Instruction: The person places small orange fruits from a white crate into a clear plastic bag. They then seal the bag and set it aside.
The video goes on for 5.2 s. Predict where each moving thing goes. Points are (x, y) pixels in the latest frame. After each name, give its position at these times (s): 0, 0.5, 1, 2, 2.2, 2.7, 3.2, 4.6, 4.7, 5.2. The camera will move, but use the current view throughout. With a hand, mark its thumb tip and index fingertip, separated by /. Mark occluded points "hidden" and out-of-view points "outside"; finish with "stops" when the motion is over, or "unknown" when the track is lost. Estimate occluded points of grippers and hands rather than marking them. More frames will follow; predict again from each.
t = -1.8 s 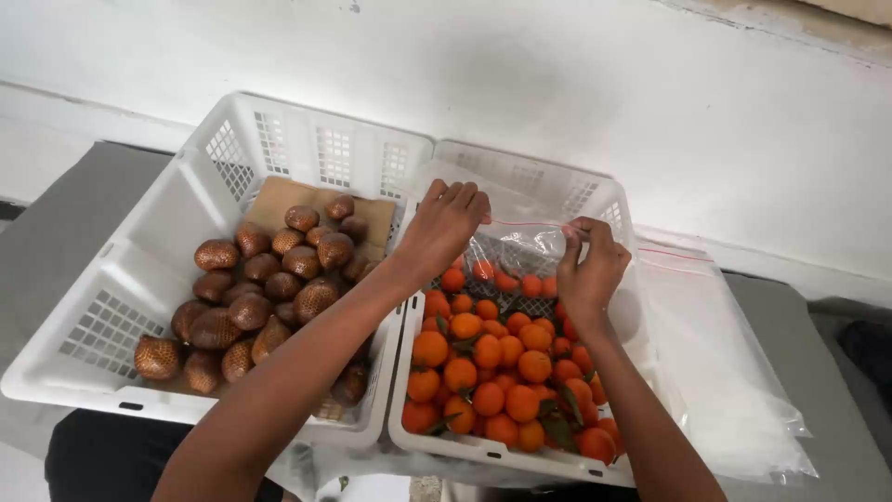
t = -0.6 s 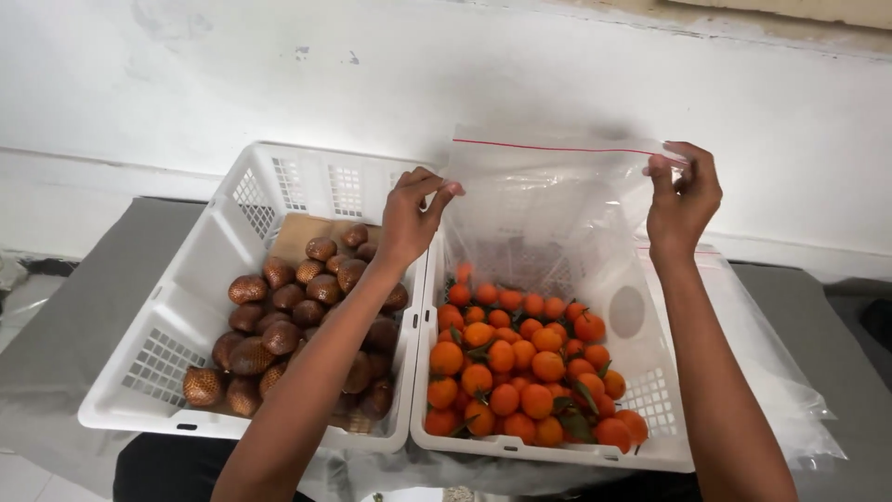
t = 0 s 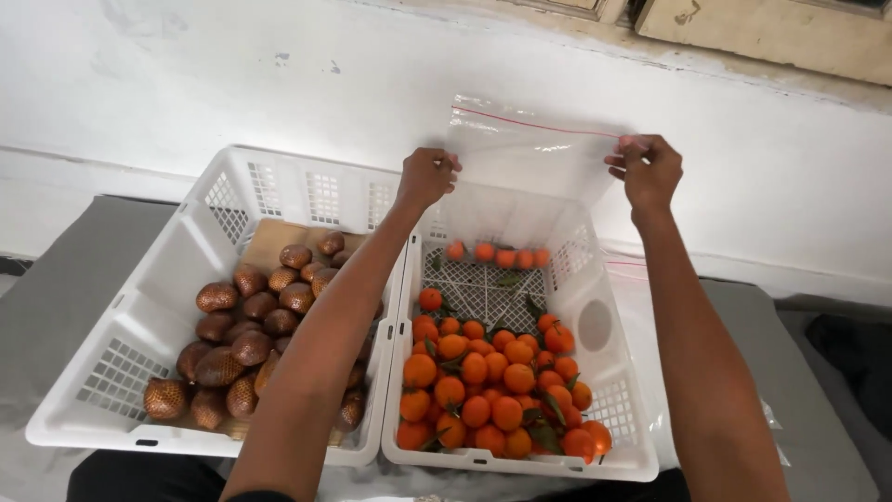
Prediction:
clear zip bag holding a row of oranges: (521, 184) (513, 176) (497, 162) (511, 213) (513, 213) (507, 200) (508, 228) (495, 239) stops
left hand: (449, 162)/(459, 168) (443, 150)/(453, 156) (446, 160)/(430, 135) (465, 213)/(454, 182) (467, 191)/(458, 185) (466, 198)/(448, 159) (460, 252)/(464, 233) (467, 308)/(450, 308) stops
right hand: (629, 141)/(625, 143) (628, 136)/(620, 137) (576, 150)/(602, 129) (558, 219)/(561, 218) (578, 205)/(576, 215) (553, 190)/(577, 179) (541, 254)/(545, 235) (592, 243)/(599, 253) (635, 250)/(645, 253) (618, 328)/(616, 320)

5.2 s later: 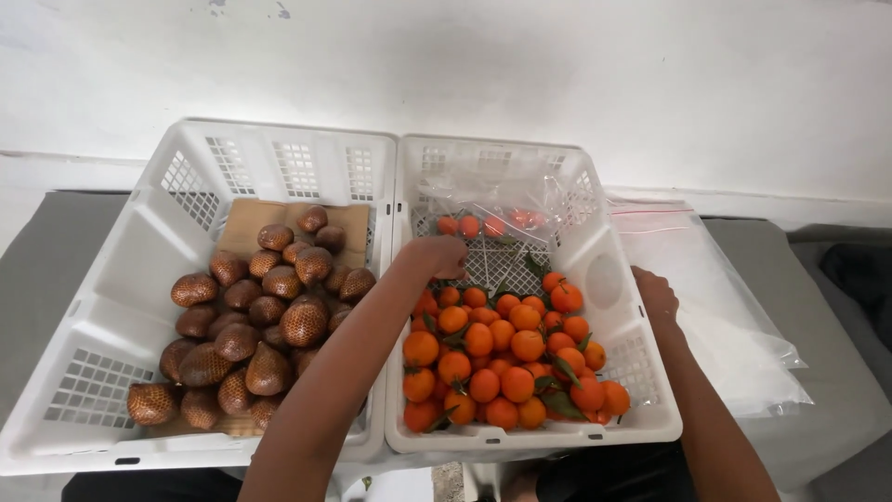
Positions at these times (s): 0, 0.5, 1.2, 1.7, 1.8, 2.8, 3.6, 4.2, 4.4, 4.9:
clear zip bag with red seal: (708, 307) (697, 250) (515, 216) (531, 225) (531, 218) (487, 204) (484, 231) (474, 259) (473, 253) (466, 248)
left hand: (461, 274)/(448, 277) (490, 255)/(468, 262) (427, 201)/(437, 217) (477, 253)/(457, 247) (474, 244)/(460, 242) (428, 228)/(424, 211) (451, 236)/(444, 198) (465, 245)/(445, 227) (467, 248)/(443, 221) (438, 240)/(432, 215)
right hand: (627, 282)/(624, 274) (725, 196)/(709, 199) (463, 222)/(464, 213) (464, 232)/(477, 223) (480, 224)/(482, 223) (526, 201)/(538, 181) (526, 237)/(510, 201) (476, 256)/(477, 216) (478, 256)/(483, 231) (458, 245)/(492, 218)

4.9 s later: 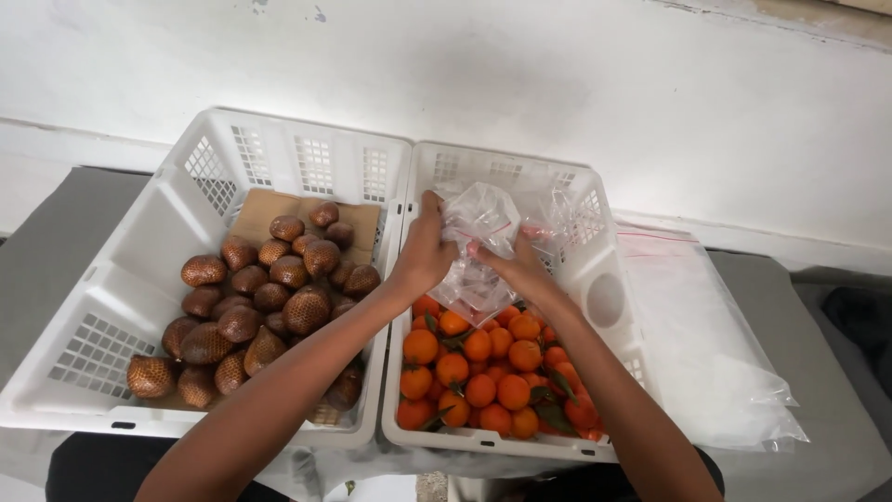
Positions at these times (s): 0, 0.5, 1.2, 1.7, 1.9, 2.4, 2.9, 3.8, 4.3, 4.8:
clear zip bag with red seal: (477, 251) (468, 238) (469, 246) (473, 255) (479, 250) (496, 273) (495, 278) (485, 287) (487, 283) (440, 195)
small orange: hidden hidden hidden hidden hidden (484, 242) (475, 254) (475, 254) (479, 248) (409, 182)
left hand: (450, 242)/(447, 216) (448, 220)/(432, 214) (437, 231)/(433, 196) (449, 227)/(440, 193) (441, 212)/(442, 194) (459, 212)/(459, 209) (468, 245)/(463, 222) (480, 247)/(486, 240) (476, 239)/(477, 217) (402, 171)/(400, 170)
right hand: (470, 247)/(504, 227) (468, 278)/(470, 236) (474, 281)/(489, 255) (535, 303)/(542, 288) (542, 287)/(548, 291) (476, 266)/(485, 213) (478, 264)/(475, 239) (473, 252)/(488, 240) (487, 246)/(498, 239) (460, 284)/(444, 265)

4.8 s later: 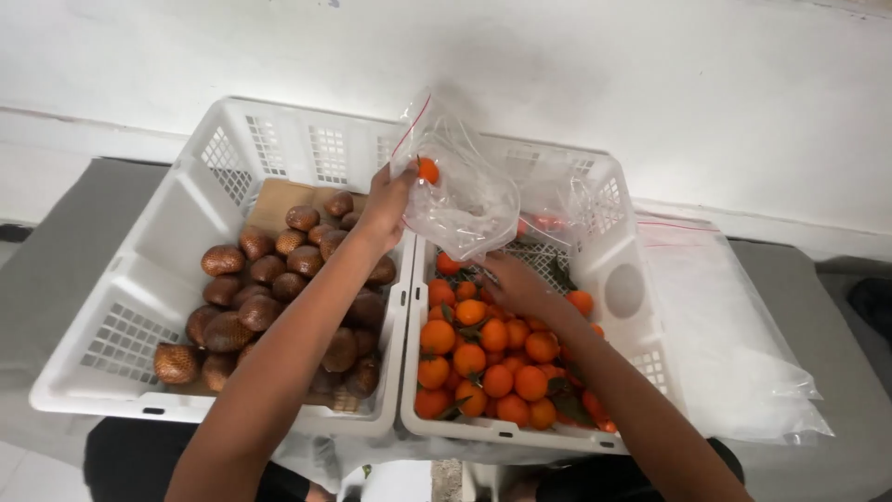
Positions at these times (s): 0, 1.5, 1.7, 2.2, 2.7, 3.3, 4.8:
clear zip bag with red seal: (457, 184) (512, 283) (507, 288) (508, 273) (514, 274) (501, 242) (498, 250)
small orange: (426, 172) (499, 249) hidden hidden hidden (476, 211) (485, 244)
small orange: hidden (538, 256) (507, 250) (492, 245) (496, 259) (481, 235) hidden
left hand: (419, 160)/(417, 159) (499, 240)/(496, 236) (499, 232)/(498, 230) (491, 217)/(485, 223) (499, 238)/(490, 233) (490, 206)/(477, 203) (482, 222)/(456, 206)
right hand: (477, 274)/(461, 255) (533, 222)/(536, 239) (492, 263)/(503, 232) (488, 264)/(494, 222) (504, 273)/(499, 243) (531, 224)/(536, 206) (506, 262)/(515, 214)

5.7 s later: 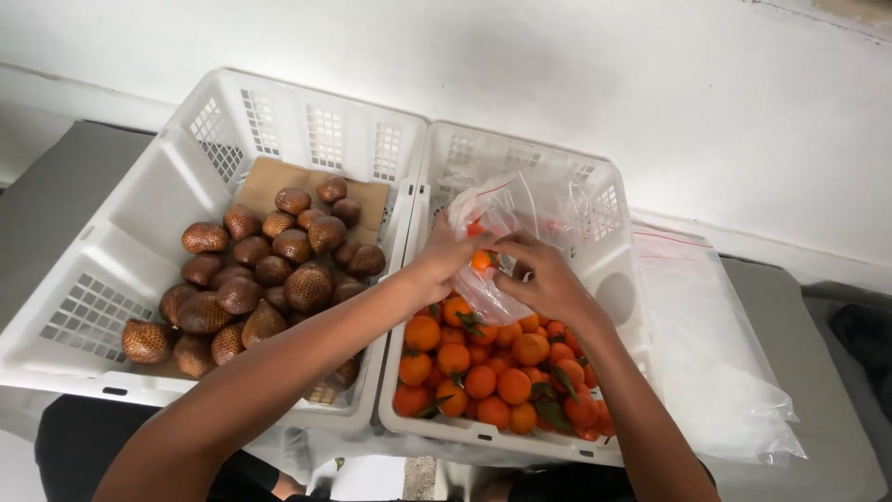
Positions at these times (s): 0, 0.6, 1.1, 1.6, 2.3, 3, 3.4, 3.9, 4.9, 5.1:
clear zip bag with red seal: (491, 251) (508, 267) (493, 279) (513, 255) (505, 266) (502, 265) (511, 257) (513, 258) (518, 261) (520, 261)
small orange: (475, 230) (505, 228) hidden hidden hidden hidden hidden hidden hidden hidden
small orange: (481, 259) (484, 262) (491, 261) (513, 259) (510, 272) (511, 271) hidden hidden hidden hidden
left hand: (499, 232)/(456, 209) (513, 250)/(499, 229) (516, 263)/(499, 236) (494, 244)/(488, 221) (482, 278)/(497, 239) (484, 279)/(500, 242) (489, 256)/(490, 243) (489, 251)/(490, 245) (480, 276)/(495, 250) (483, 276)/(492, 253)
right hand: (495, 274)/(489, 250) (556, 198)/(576, 206) (509, 269)/(520, 253) (551, 250)/(555, 246) (502, 284)/(516, 243) (521, 261)/(517, 253) (494, 290)/(485, 290) (505, 329)/(479, 298) (499, 273)/(490, 262) (511, 267)/(507, 257)

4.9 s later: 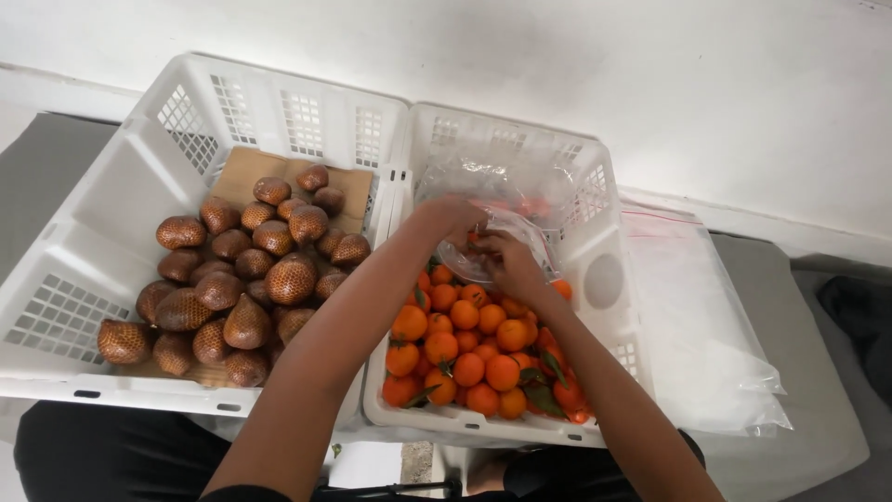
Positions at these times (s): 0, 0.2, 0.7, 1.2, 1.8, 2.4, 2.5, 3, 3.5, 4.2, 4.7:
left hand: (463, 259)/(479, 232) (467, 258)/(476, 236) (476, 258)/(487, 241) (480, 249)/(488, 232) (453, 245)/(459, 235) (459, 257)/(455, 237) (458, 255)/(460, 233) (470, 254)/(461, 234) (447, 236)/(445, 209) (451, 230)/(450, 208) (478, 218)/(464, 189)
right hand: (482, 255)/(472, 244) (494, 248)/(489, 238) (480, 290)/(461, 286) (476, 299)/(461, 282) (481, 247)/(485, 226) (486, 254)/(483, 243) (496, 248)/(492, 243) (501, 234)/(501, 220) (524, 267)/(542, 255) (530, 254)/(544, 241) (532, 245)/(557, 231)

